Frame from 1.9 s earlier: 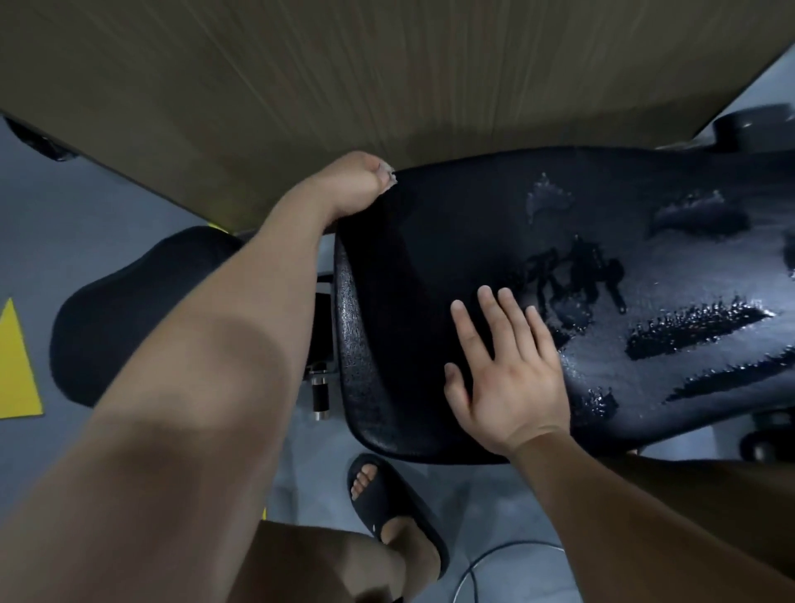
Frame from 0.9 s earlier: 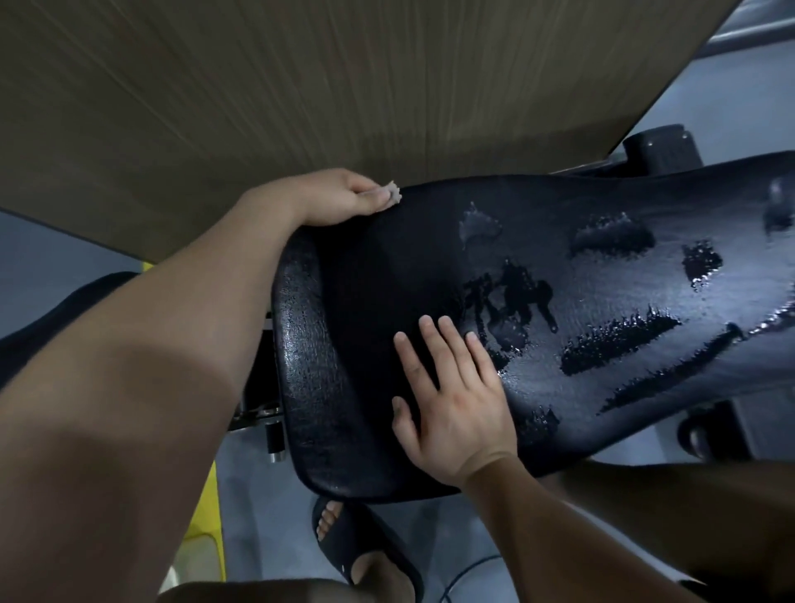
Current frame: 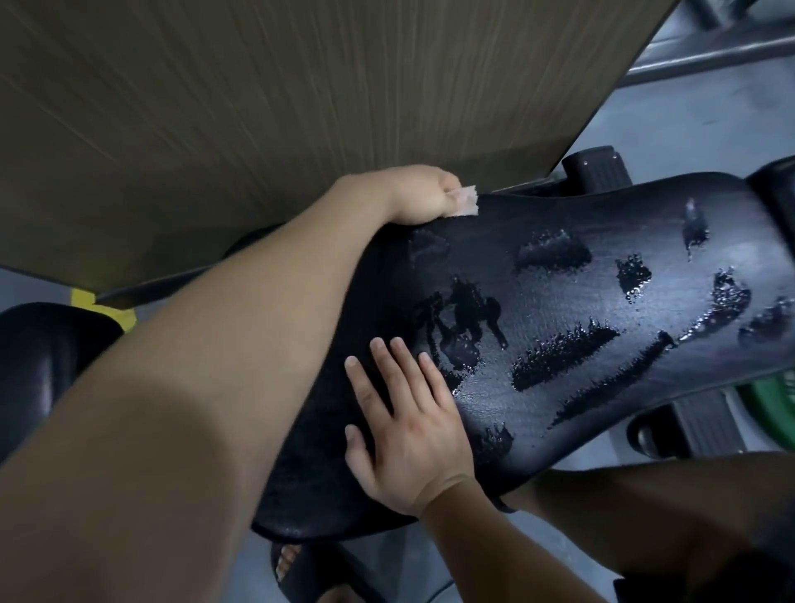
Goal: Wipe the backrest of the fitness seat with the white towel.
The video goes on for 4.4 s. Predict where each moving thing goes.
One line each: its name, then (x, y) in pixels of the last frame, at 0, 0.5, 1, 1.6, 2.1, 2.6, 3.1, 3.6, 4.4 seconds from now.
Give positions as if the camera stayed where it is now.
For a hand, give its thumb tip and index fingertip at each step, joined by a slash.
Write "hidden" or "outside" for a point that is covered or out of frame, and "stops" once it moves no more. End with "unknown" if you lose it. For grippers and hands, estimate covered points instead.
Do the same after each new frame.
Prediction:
small white towel: (462, 201) (406, 227) (430, 241) (379, 235) (320, 310) (364, 269) (365, 221) (272, 228) (363, 212)
left hand: (460, 200)/(444, 221) (391, 250)/(419, 211) (418, 266)/(441, 209) (378, 263)/(416, 228) (308, 340)/(336, 293) (357, 299)/(382, 251) (356, 224)/(357, 204) (265, 220)/(270, 250) (368, 209)/(356, 213)

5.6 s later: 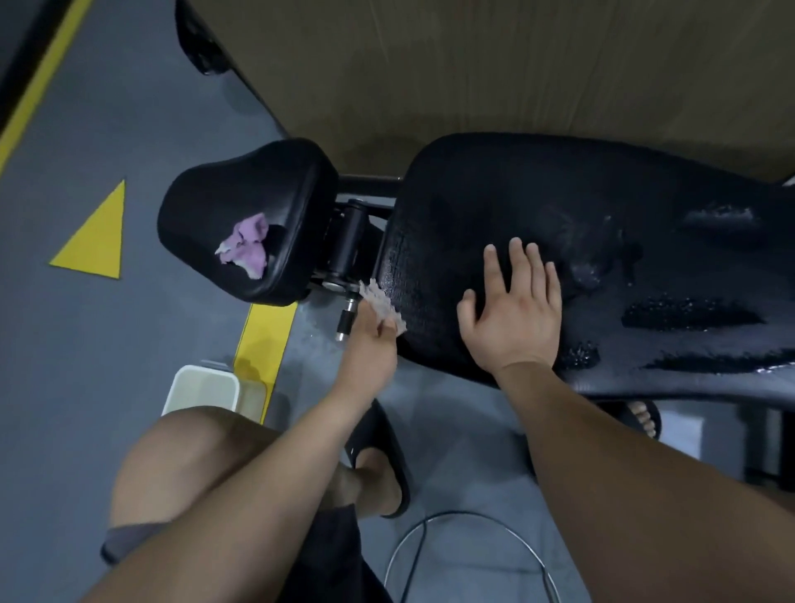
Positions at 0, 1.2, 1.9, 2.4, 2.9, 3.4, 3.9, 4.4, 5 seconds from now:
small white towel: (383, 307) (464, 370) (462, 373) (504, 383) (530, 407) (497, 356) (496, 352) (544, 368) (531, 348)
left hand: (385, 317)/(389, 303) (475, 378)/(474, 368) (467, 370)/(467, 363) (532, 370)/(514, 373) (531, 400)/(531, 393) (516, 420)/(493, 343) (536, 426)/(513, 334) (501, 361)/(514, 295) (451, 289)/(428, 248)
right hand: (476, 289)/(500, 246) (573, 354)/(562, 304) (583, 349)/(567, 303) (622, 354)/(596, 313) (636, 357)/(616, 329) (622, 374)/(598, 342) (641, 366)/(607, 346) (592, 364)/(577, 370) (511, 373)/(520, 324)

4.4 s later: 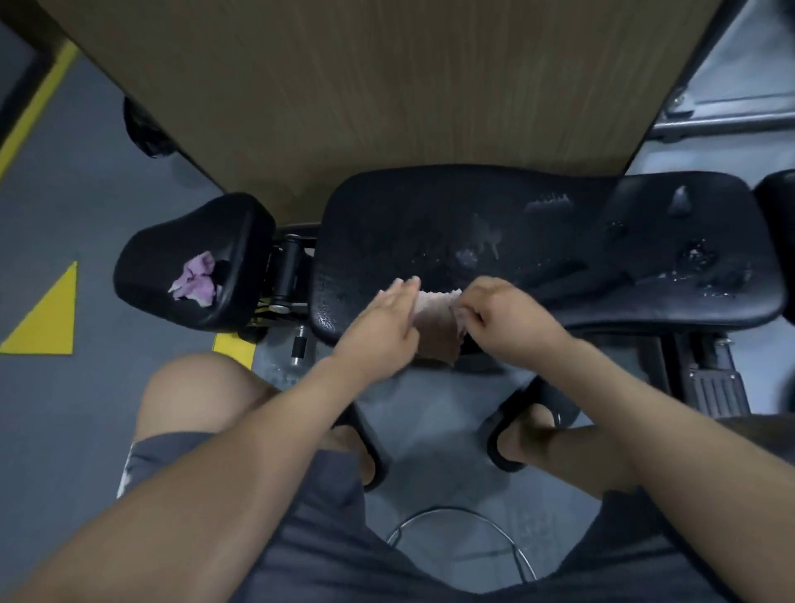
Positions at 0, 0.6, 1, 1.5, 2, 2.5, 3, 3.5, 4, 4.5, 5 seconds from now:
small white towel: (437, 323) (431, 316) (412, 299) (402, 288) (399, 265) (381, 233) (357, 215) (365, 195) (395, 220) (403, 285) (437, 322)
left hand: (406, 325)/(408, 275) (367, 284)/(346, 257) (357, 278)/(348, 259) (352, 277)/(347, 259) (346, 278)/(347, 260) (345, 282)/(346, 266) (346, 287)/(344, 272) (345, 286)/(343, 271) (347, 285)/(345, 269) (348, 285)/(346, 270) (350, 285)/(353, 275)
right hand: (465, 309)/(462, 320) (419, 337)/(423, 301) (396, 319)/(409, 290) (392, 310)/(401, 279) (392, 281)/(397, 251) (376, 247)/(373, 222) (357, 233)/(344, 209) (353, 212)/(357, 182) (385, 233)/(392, 201) (393, 302)/(397, 269) (442, 348)/(424, 308)

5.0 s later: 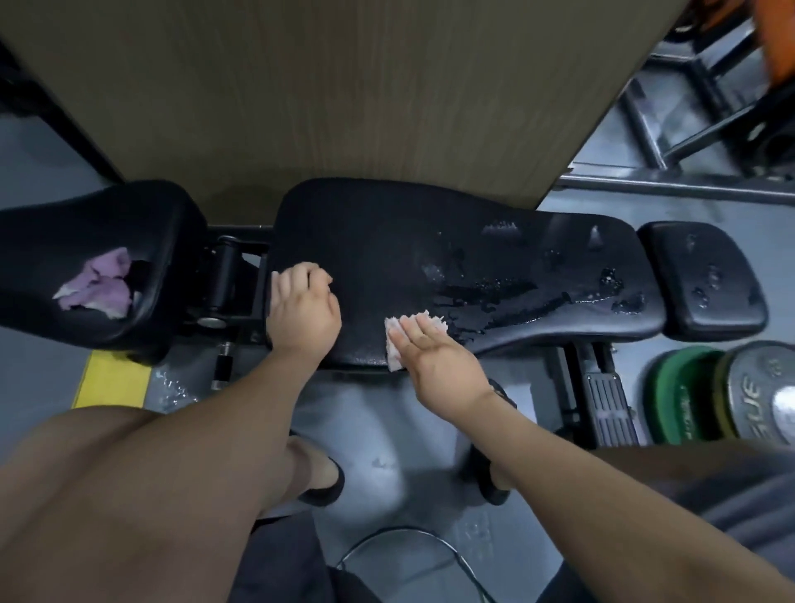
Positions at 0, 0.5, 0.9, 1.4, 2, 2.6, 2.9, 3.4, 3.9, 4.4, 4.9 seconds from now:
small white towel: (411, 336) (448, 332) (444, 320) (434, 283) (431, 233) (408, 257) (414, 225) (421, 247) (419, 262) (443, 269) (449, 267)
left hand: (319, 296)/(320, 286) (376, 286)/(369, 268) stops
right hand: (418, 362)/(397, 321) (471, 353)/(446, 319) (469, 349)/(445, 316) (460, 307)/(438, 286) (448, 252)/(434, 238) (432, 272)/(407, 248) (435, 242)/(417, 226) (443, 261)/(425, 251) (442, 270)/(427, 267) (446, 247)/(454, 253) (474, 238)/(474, 240)

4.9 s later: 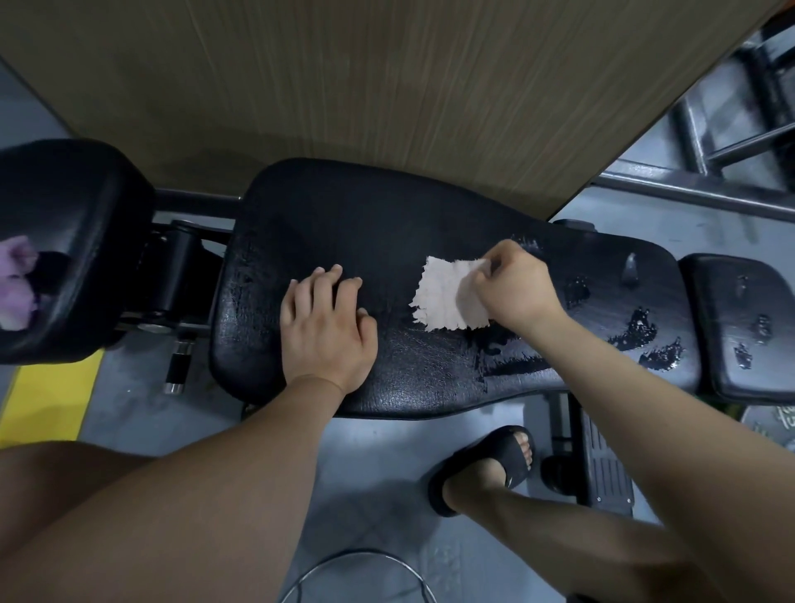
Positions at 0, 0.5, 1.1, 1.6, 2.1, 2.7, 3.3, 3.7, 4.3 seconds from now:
small white towel: (451, 295) (438, 292) (436, 236) (387, 266) (427, 310) (451, 380) (563, 362) (546, 331) (472, 358)
left hand: (356, 312)/(349, 283) (356, 312)/(349, 284) (355, 313)/(349, 284) (354, 313)/(350, 282) (353, 312)/(352, 287) (385, 317)/(372, 288) (438, 376)/(415, 292) stops
right hand: (487, 264)/(486, 264) (442, 289)/(454, 283) (463, 250)/(448, 242) (416, 286)/(394, 270) (460, 331)/(432, 307) (477, 427)/(453, 381) (576, 410)/(569, 360) (562, 370)/(550, 328) (510, 402)/(476, 372)

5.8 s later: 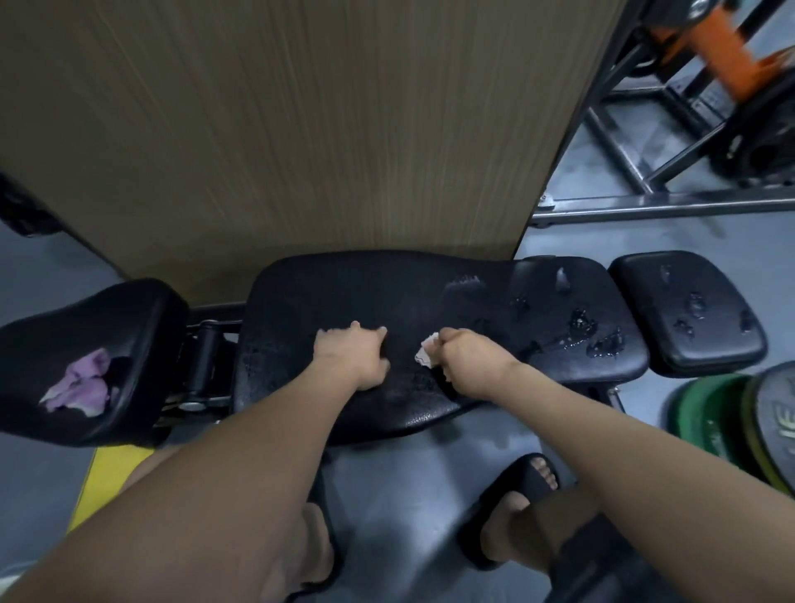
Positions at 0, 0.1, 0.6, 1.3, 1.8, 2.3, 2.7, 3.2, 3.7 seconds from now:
small white towel: (430, 351) (416, 357) (405, 302) (403, 264) (409, 249) (367, 261) (364, 255) (444, 250) (445, 254)
left hand: (386, 361)/(375, 330) (372, 330)/(364, 322) (364, 310)/(350, 292) stops
right hand: (451, 362)/(430, 352) (444, 377)/(417, 360) (440, 317)/(412, 303) (428, 266)/(407, 261) (432, 256)/(414, 250) (380, 267)/(368, 263) (374, 258)/(365, 256) (456, 259)/(447, 257) (456, 267)/(451, 263)

